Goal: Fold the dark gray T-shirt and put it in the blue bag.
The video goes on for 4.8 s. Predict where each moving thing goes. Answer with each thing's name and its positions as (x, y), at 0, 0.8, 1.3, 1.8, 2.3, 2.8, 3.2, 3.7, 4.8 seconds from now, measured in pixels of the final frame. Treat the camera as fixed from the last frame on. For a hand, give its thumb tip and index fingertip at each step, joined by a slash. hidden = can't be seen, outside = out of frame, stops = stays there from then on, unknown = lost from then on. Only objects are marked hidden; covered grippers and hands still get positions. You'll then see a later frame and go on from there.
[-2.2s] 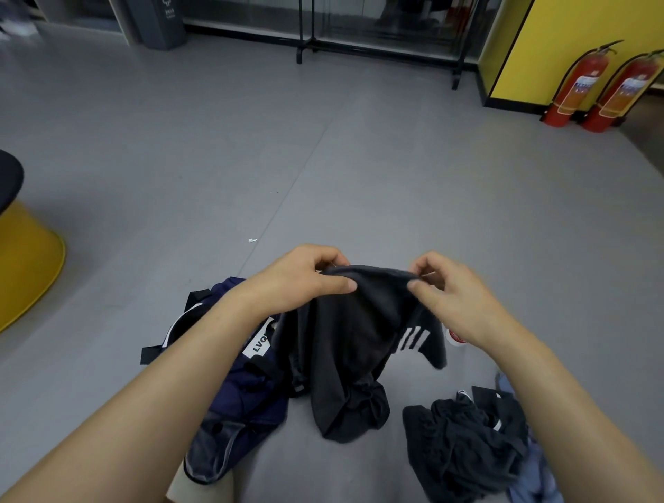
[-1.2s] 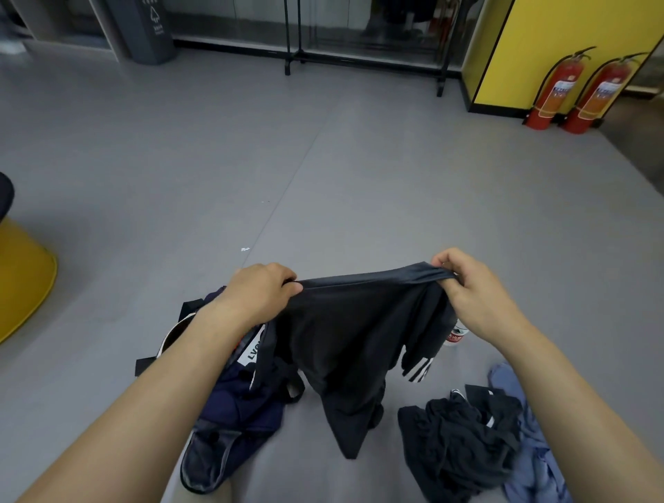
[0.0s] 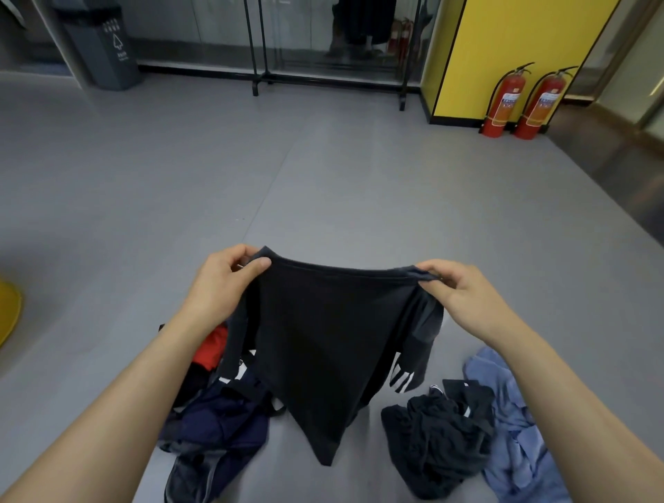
dark gray T-shirt: (330, 337) (322, 330) (355, 183) (350, 316) (350, 348) (351, 343) (356, 339) (347, 341) (341, 342)
left hand: (267, 261)/(268, 266) (272, 244)/(279, 249) (291, 87)/(293, 87) (304, 367)/(314, 354) (340, 392)/(341, 389) (393, 373)/(385, 351) (415, 343)/(415, 344) (369, 344)/(367, 364) (379, 360)/(374, 365)
right hand: (422, 281)/(407, 283) (416, 261)/(417, 267) (468, 108)/(458, 110) (412, 368)/(412, 365) (400, 392)/(398, 387) (418, 364)/(418, 355) (422, 364)/(421, 353) (374, 384)/(369, 381) (402, 388)/(411, 380)

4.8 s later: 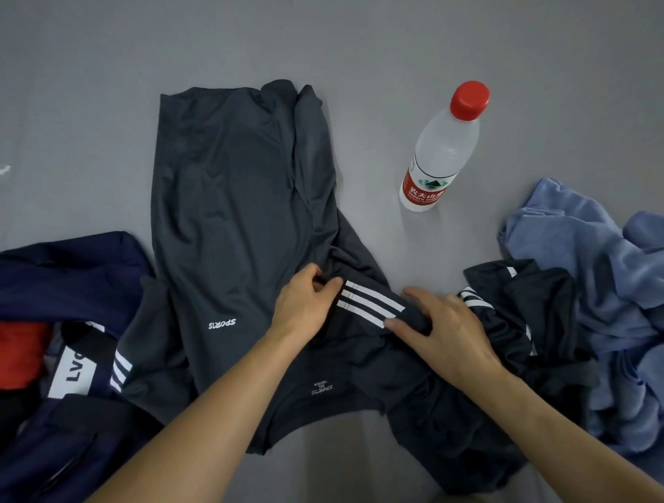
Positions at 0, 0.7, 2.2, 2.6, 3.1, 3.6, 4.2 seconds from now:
dark gray T-shirt: (254, 264) (251, 265) (247, 262) (270, 253) (279, 253) (273, 258) (270, 260)
left hand: (339, 273)/(331, 284) (311, 300)/(312, 277) (177, 395)/(162, 406) (292, 385)/(292, 367) (275, 354)/(268, 314) (263, 355)/(256, 319) (248, 372)/(234, 331)
right hand: (389, 321)/(404, 292) (348, 329)/(344, 331) (154, 319)/(161, 326) (256, 280)/(269, 293) (322, 350)/(317, 312) (291, 373)/(288, 322) (332, 320)/(334, 331)

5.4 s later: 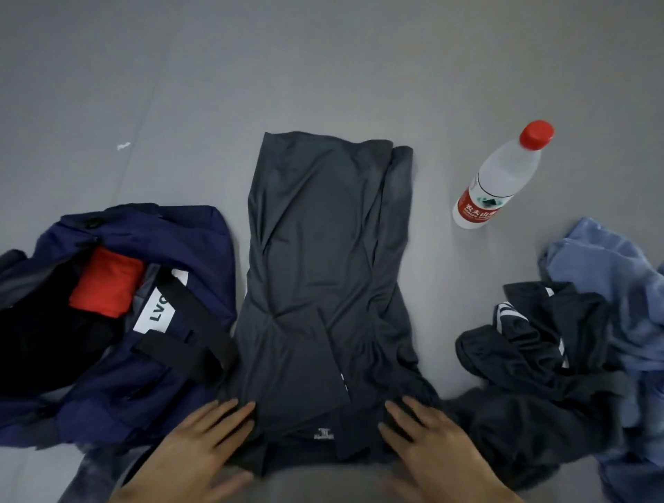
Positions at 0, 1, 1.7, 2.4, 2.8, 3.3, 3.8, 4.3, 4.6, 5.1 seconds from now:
dark gray T-shirt: (327, 301) (343, 264) (345, 251) (350, 285) (349, 288) (347, 252) (357, 239) (356, 240) (352, 238) (350, 218)
left hand: (244, 462)/(244, 436) (333, 264)/(327, 233) (280, 171)/(261, 151) (281, 437)/(283, 364) (280, 461)/(294, 395) (273, 327)/(291, 309) (320, 307)/(331, 279) (303, 349)/(303, 294) (293, 335)/(296, 295) (279, 280)/(280, 283)
right hand: (392, 486)/(391, 461) (394, 167)/(405, 149) (407, 164)/(422, 144) (408, 468)/(403, 387) (405, 471)/(390, 411) (408, 336)/(407, 346) (374, 328)/(381, 291) (401, 362)/(405, 306) (418, 345)/(408, 312) (430, 288)/(429, 283)

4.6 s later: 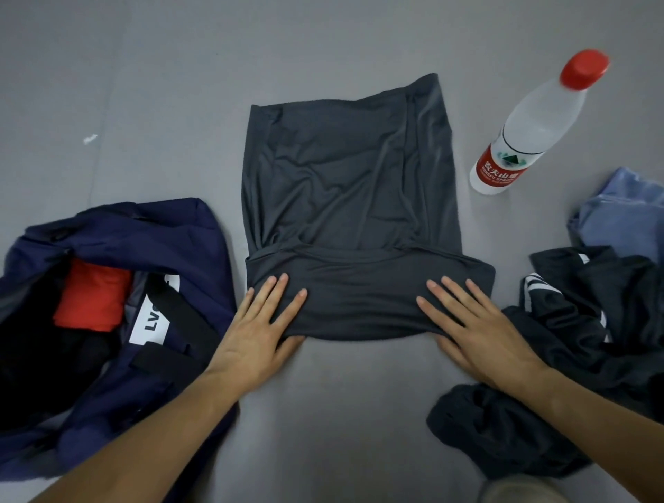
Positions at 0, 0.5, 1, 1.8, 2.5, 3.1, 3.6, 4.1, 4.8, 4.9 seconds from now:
dark gray T-shirt: (356, 220) (351, 198) (349, 186) (357, 223) (356, 235) (358, 240) (355, 260) (354, 259) (358, 255) (360, 252)
left hand: (301, 332)/(300, 288) (279, 276)/(280, 278) (314, 248)/(308, 212) (273, 290)/(288, 286) (327, 306)/(315, 250) (291, 281)/(300, 274) (327, 305)/(318, 256) (301, 260)/(284, 269) (328, 269)/(328, 229) (332, 258)/(333, 225)
right hand: (438, 331)/(425, 295) (449, 269)/(446, 262) (394, 263)/(399, 216) (455, 283)/(451, 287) (406, 301)/(408, 246) (440, 279)/(437, 274) (395, 299)/(394, 249) (413, 243)/(432, 255) (394, 280)/(391, 242) (390, 278)/(390, 243)

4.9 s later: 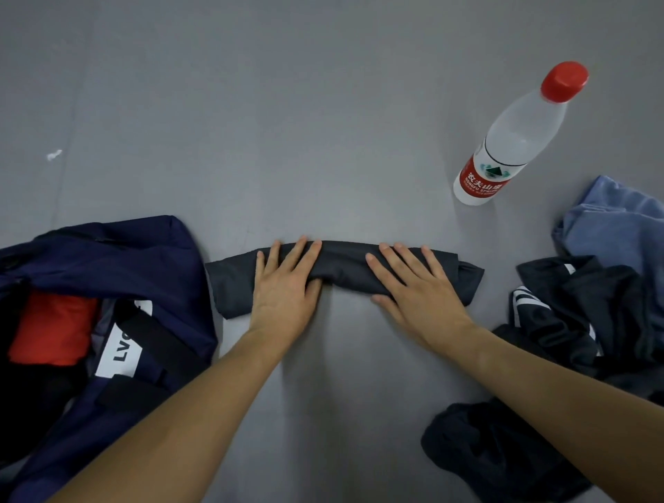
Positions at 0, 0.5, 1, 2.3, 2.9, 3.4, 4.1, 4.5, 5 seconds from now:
dark gray T-shirt: (344, 268) (360, 273) (350, 296) (380, 277) (384, 277) outside (50, 412) (20, 396) outside
blue duffel bag: (99, 347) (99, 347) (99, 347) (99, 347) (99, 347) (99, 347) (112, 372) (124, 365) (119, 358)
left hand: (316, 275)/(316, 240) (338, 229)/(360, 225) (336, 248)/(324, 229) (367, 279)/(360, 255) (384, 257)/(359, 251) outside outside/(19, 408) (19, 470)/(30, 439) outside
right hand: (377, 294)/(376, 257) (337, 289)/(342, 238) (347, 292)/(344, 268) (397, 306)/(369, 284) (389, 286)/(395, 266) outside (29, 411)/(68, 350) outside/(32, 346) outside/(18, 410)

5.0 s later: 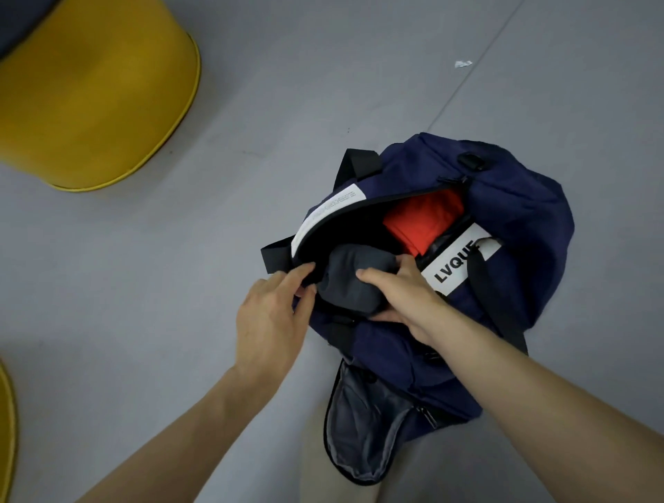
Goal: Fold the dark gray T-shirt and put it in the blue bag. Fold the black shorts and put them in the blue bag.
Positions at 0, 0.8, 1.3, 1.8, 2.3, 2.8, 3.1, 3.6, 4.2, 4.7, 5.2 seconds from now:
blue duffel bag: (425, 270) (431, 268) (428, 266) (392, 252) stops
left hand: (312, 286)/(310, 266) (334, 279)/(325, 273) (331, 286)/(325, 224) outside outside outside outside unknown
right hand: (357, 270)/(376, 263) (342, 282)/(364, 233) (329, 293)/(334, 247) outside outside outside unknown

